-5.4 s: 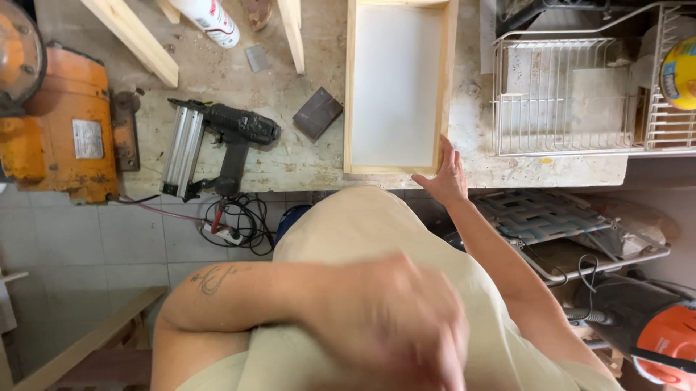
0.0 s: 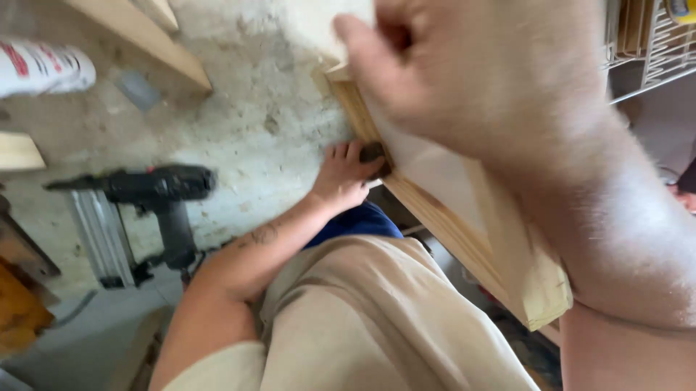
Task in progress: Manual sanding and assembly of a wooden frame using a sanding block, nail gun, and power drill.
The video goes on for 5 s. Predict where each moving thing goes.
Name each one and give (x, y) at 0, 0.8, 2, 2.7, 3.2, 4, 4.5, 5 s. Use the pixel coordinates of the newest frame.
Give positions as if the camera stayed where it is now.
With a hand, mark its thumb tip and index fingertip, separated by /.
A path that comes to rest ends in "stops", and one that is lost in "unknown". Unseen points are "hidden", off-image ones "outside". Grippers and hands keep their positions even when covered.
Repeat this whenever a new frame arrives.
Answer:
wooden frame with white panel: (440, 179) (438, 146) (361, 118) (353, 105) (347, 116) stops
dark sanding block: (374, 157) (367, 116) (292, 129) (315, 47) (339, 39) (293, 46) (344, 39) (330, 42)
left hand: (367, 183)/(383, 161) (356, 134)/(375, 116) (309, 142)/(280, 114) (333, 68)/(321, 26) (356, 54)/(346, 22) (315, 56)/(295, 30) (359, 58)/(355, 24) (350, 54)/(337, 25)
right hand: (344, 15)/(429, 73) outside/(493, 40) (438, 186)/(454, 178) (387, 86)/(412, 36) (380, 94)/(393, 44) stops

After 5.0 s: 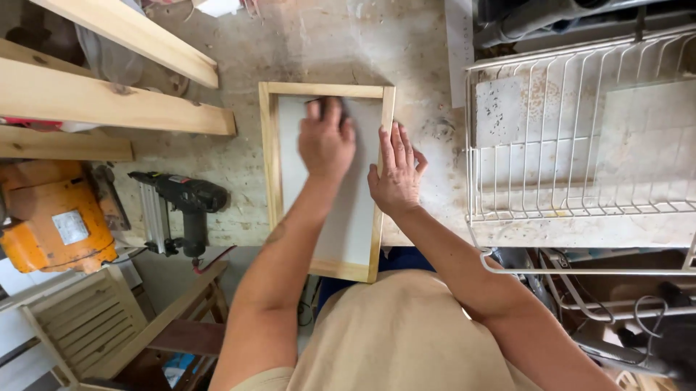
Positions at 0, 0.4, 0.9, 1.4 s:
dark sanding block: (326, 113) (332, 112) (356, 111) (337, 108)
left hand: (347, 125)/(335, 101) (353, 120)/(343, 99) (369, 126)/(368, 102) (351, 123)/(348, 96)

